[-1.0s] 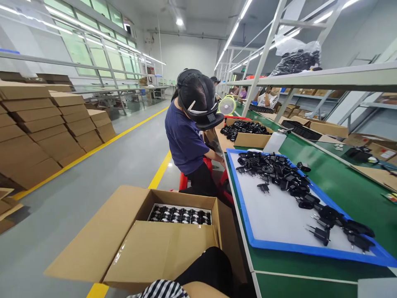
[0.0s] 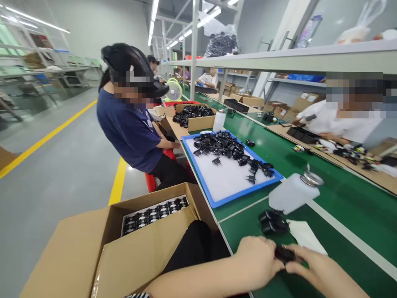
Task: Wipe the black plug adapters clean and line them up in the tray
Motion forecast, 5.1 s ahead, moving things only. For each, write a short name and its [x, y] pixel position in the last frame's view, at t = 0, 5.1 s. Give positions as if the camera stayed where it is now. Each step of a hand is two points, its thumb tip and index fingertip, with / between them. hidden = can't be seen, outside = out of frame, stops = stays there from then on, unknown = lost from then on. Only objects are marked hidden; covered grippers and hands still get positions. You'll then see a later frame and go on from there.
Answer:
left hand: [287, 269]/[276, 256] outside

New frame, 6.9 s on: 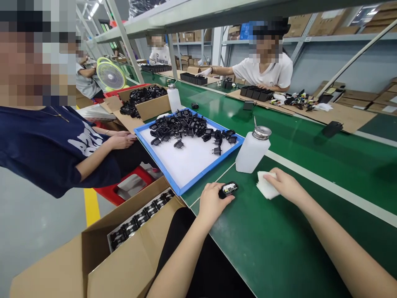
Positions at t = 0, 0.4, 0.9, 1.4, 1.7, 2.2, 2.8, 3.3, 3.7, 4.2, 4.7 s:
white wiping cloth: [267, 185] [230, 184] [254, 194] [245, 209] [235, 216] [232, 218] [233, 219] [231, 231] [229, 217] [223, 227] [283, 163]
left hand: [233, 196]/[227, 186] [232, 197]/[228, 189] [234, 202]/[226, 182] [239, 209]/[250, 209] [222, 196]/[240, 197] [222, 199]/[237, 197] [237, 236]/[238, 213] [201, 226]/[241, 211] [205, 205]/[231, 203] [220, 219]/[226, 207] [218, 212]/[221, 201]
right hand: [262, 175]/[262, 178] [236, 191]/[226, 182] [260, 180]/[252, 177] [246, 185]/[236, 180] [245, 252]/[230, 218] [245, 227]/[232, 217] [247, 203]/[243, 205] [253, 208]/[250, 212] [250, 207]/[247, 206] [250, 233]/[238, 211] [278, 159]/[273, 158]

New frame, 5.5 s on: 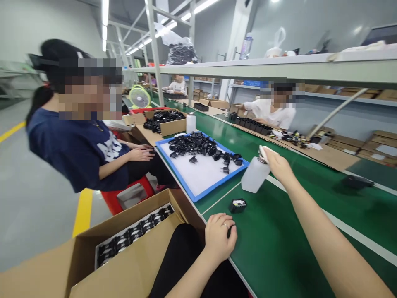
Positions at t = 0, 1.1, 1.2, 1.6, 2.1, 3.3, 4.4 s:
black adapter body: [240, 148] [240, 148] [240, 148] [350, 180] [289, 248] [245, 215] [247, 217]
left hand: [233, 227]/[237, 225] [294, 216]/[297, 215] [307, 201]/[305, 196] [320, 193]/[316, 184] [283, 264]/[266, 231] [249, 225]/[233, 193] [248, 226]/[235, 194]

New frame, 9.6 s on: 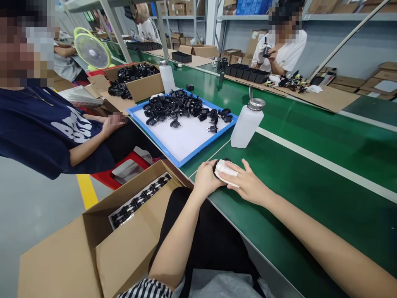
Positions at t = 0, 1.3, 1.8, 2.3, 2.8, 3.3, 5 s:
white wiping cloth: [225, 171] [258, 162] stops
black adapter body: [219, 175] [228, 174] stops
black two-pin plug cap: [175, 123] [175, 123] [175, 123] [227, 151] [222, 158] [224, 157] [226, 159]
left hand: [228, 181]/[223, 162] [211, 163]/[204, 146] [172, 124]/[175, 119] [215, 151]/[220, 145] [222, 165]/[220, 154] [224, 162]/[221, 156] [218, 126]/[212, 121]
right hand: [228, 180]/[216, 172] [271, 150]/[270, 144] [266, 156]/[267, 145] [227, 153]/[222, 147] [228, 158]/[223, 154] [227, 161]/[222, 155] unknown

